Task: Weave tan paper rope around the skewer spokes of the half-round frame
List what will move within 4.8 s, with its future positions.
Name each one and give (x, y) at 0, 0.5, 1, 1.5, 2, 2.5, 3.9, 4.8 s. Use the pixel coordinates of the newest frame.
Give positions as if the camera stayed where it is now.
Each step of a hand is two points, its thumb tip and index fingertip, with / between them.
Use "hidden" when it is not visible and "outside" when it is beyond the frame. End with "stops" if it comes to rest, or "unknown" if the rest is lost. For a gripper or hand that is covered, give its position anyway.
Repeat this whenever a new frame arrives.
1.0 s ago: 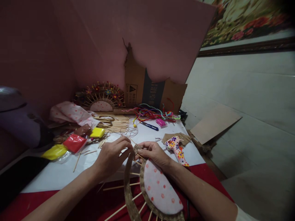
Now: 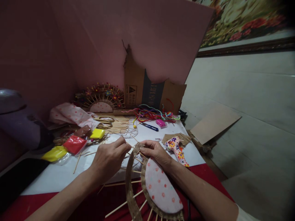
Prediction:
tan paper rope: (130, 147) (128, 145) (126, 142) (123, 143) (127, 150) (129, 155) stops
left hand: (127, 149)/(129, 149) (127, 147)/(127, 149) (123, 142)/(122, 143) (123, 142)/(121, 147) (125, 150)/(124, 157) (127, 155)/(128, 160) (125, 159)/(134, 157) (124, 155)/(129, 158)
right hand: (140, 150)/(137, 147) (140, 150)/(137, 147) (140, 151)/(137, 143) (139, 152)/(136, 144) (139, 151)/(136, 144) (140, 150)/(139, 143) (146, 144)/(145, 137) (147, 141)/(147, 135)

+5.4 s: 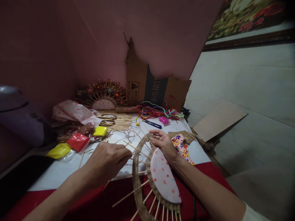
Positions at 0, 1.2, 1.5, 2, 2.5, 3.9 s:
half-round woven frame with skewer spokes: (153, 177) (155, 174) (155, 175) (155, 177) (156, 177) (155, 171)
left hand: (128, 155)/(130, 158) (134, 157)/(135, 158) (134, 157)/(133, 159) (135, 155)/(128, 161) (137, 157)/(131, 163) (124, 163)/(128, 164)
right hand: (151, 139)/(151, 132) (158, 133)/(158, 127) (157, 134)/(158, 127) (157, 135)/(157, 128) (157, 135)/(157, 128) (159, 133)/(160, 127)

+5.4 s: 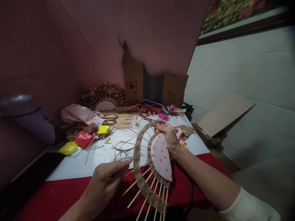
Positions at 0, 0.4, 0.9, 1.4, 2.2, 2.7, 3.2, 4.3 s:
tan paper rope: (126, 159) (125, 158) (124, 161) (122, 168) (113, 169) (113, 169) (116, 169) (119, 172)
left hand: (126, 170)/(133, 163) (128, 167)/(133, 161) (131, 174)/(135, 164) (122, 180)/(128, 173) (124, 191)/(131, 179) (127, 193)/(131, 181) (121, 183)/(127, 177) (123, 198)/(130, 184)

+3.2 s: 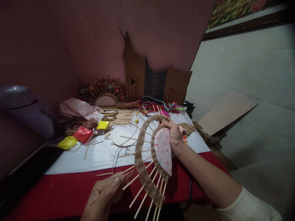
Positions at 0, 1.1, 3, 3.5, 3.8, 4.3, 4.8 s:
half-round woven frame with skewer spokes: (155, 155) (154, 154) (155, 145) (170, 126) (177, 121) (164, 127) (151, 124)
tan paper rope: (115, 165) (118, 168) hidden hidden hidden (131, 174) (123, 161)
left hand: (120, 179)/(127, 173) (123, 194)/(129, 180) unknown
right hand: (162, 121)/(163, 117) (163, 121)/(165, 116) (168, 119)/(171, 115) (189, 103)/(192, 99) (206, 91)/(212, 88) (198, 105)/(205, 101) (188, 104)/(195, 101)

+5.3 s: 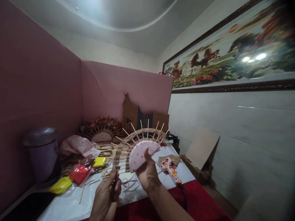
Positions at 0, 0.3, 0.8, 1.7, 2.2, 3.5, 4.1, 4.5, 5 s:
half-round woven frame with skewer spokes: (140, 151) (143, 142) (146, 148) (147, 149) (148, 148) (147, 146) stops
tan paper rope: (126, 184) (128, 180) (130, 173) (131, 176) (129, 178) (128, 178) (127, 175) (127, 176) (125, 177)
left hand: (118, 170)/(117, 171) (123, 159)/(121, 161) (128, 163)/(126, 162) (131, 164)/(129, 164) (128, 163)/(125, 164) (124, 162)/(118, 159) (122, 167)/(124, 158) (119, 167)/(123, 156) (117, 166)/(124, 161)
right hand: (145, 147)/(142, 146) (140, 145)/(140, 144) (145, 151)/(143, 150) (145, 152)/(138, 152) (145, 151)/(140, 151) (145, 152)/(142, 153) (146, 151)/(143, 152) stops

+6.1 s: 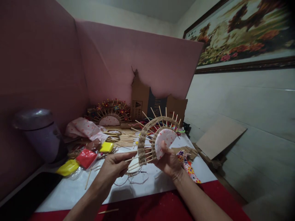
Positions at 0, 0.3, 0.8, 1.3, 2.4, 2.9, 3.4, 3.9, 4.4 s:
tan paper rope: (131, 174) (130, 174) (133, 171) (134, 170) (134, 171) (134, 171) (136, 171) (136, 170) (139, 171)
left hand: (132, 161)/(137, 154) (128, 161)/(136, 156) (132, 159)/(134, 154) (133, 161)/(135, 153) (127, 158)/(129, 157) (127, 158)/(133, 154) (134, 166)/(139, 162) (132, 168)/(135, 172) (137, 166)/(140, 158)
right hand: (160, 141)/(153, 143) (162, 141)/(155, 142) (160, 142)/(158, 142) (159, 142)/(156, 142) (161, 140)/(157, 140) (164, 137)/(158, 139) (162, 139)/(155, 140) (161, 139)/(150, 140) (162, 139)/(152, 137)

